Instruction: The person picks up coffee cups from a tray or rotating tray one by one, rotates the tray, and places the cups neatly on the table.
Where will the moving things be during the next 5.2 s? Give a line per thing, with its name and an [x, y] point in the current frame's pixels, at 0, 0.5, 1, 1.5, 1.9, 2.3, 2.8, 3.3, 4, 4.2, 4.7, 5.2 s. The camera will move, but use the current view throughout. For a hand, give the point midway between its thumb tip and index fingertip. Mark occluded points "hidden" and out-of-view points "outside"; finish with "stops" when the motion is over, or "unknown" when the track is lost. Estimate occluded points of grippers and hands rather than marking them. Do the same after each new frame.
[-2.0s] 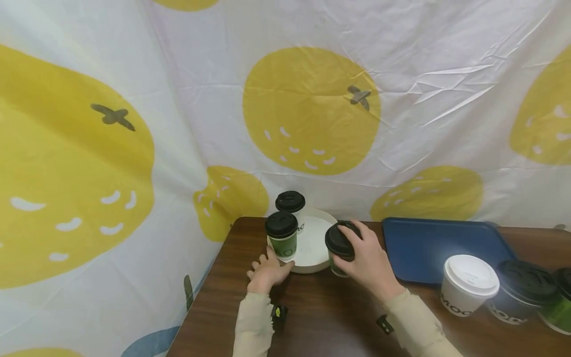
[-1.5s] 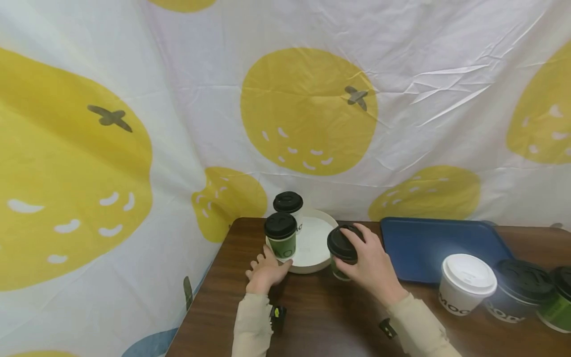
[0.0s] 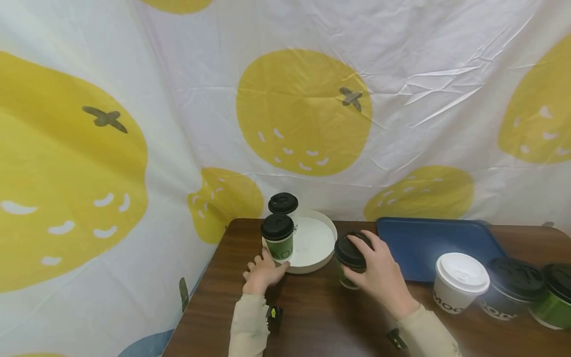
green coffee cup with black lid: [352, 260] [358, 265] [362, 268] [365, 267] [365, 266] [366, 266] [367, 267] [368, 267] [368, 267] [369, 268] [372, 270] [373, 271]
right hand: [337, 246] [343, 250] [347, 253] [349, 253] [349, 252] [350, 252] [351, 253] [352, 252] [353, 253] [353, 254] [355, 255] [358, 256]

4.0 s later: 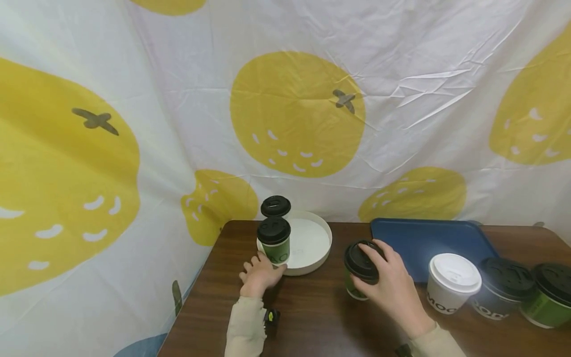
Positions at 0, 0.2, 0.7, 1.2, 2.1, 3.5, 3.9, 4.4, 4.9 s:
green coffee cup with black lid: [362, 269] [363, 270] [366, 271] [367, 272] [371, 274] [385, 280] [387, 281] [390, 285] [393, 288]
right hand: [347, 255] [347, 255] [349, 256] [352, 258] [355, 259] [367, 264] [369, 266] [371, 268] [373, 271]

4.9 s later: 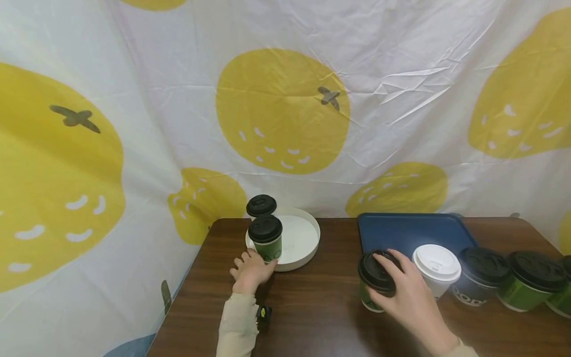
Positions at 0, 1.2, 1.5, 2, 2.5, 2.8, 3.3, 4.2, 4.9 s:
green coffee cup with black lid: [378, 280] [381, 282] [383, 284] [385, 286] [389, 288] [392, 290] [394, 289] [400, 294] [405, 297]
right hand: [360, 264] [361, 267] [363, 268] [366, 270] [369, 272] [371, 273] [375, 274] [380, 277] [385, 279]

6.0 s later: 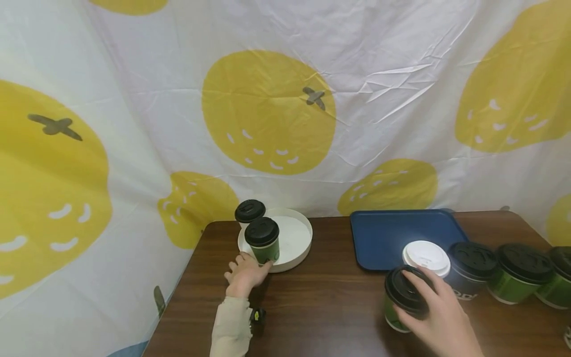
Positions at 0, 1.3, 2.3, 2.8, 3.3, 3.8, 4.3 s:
green coffee cup with black lid: [407, 298] [430, 303] [441, 307] [454, 309] [472, 311] [503, 317] [528, 320]
right hand: [386, 282] [409, 285] [419, 289] [429, 290] [450, 293] [477, 295] [499, 294]

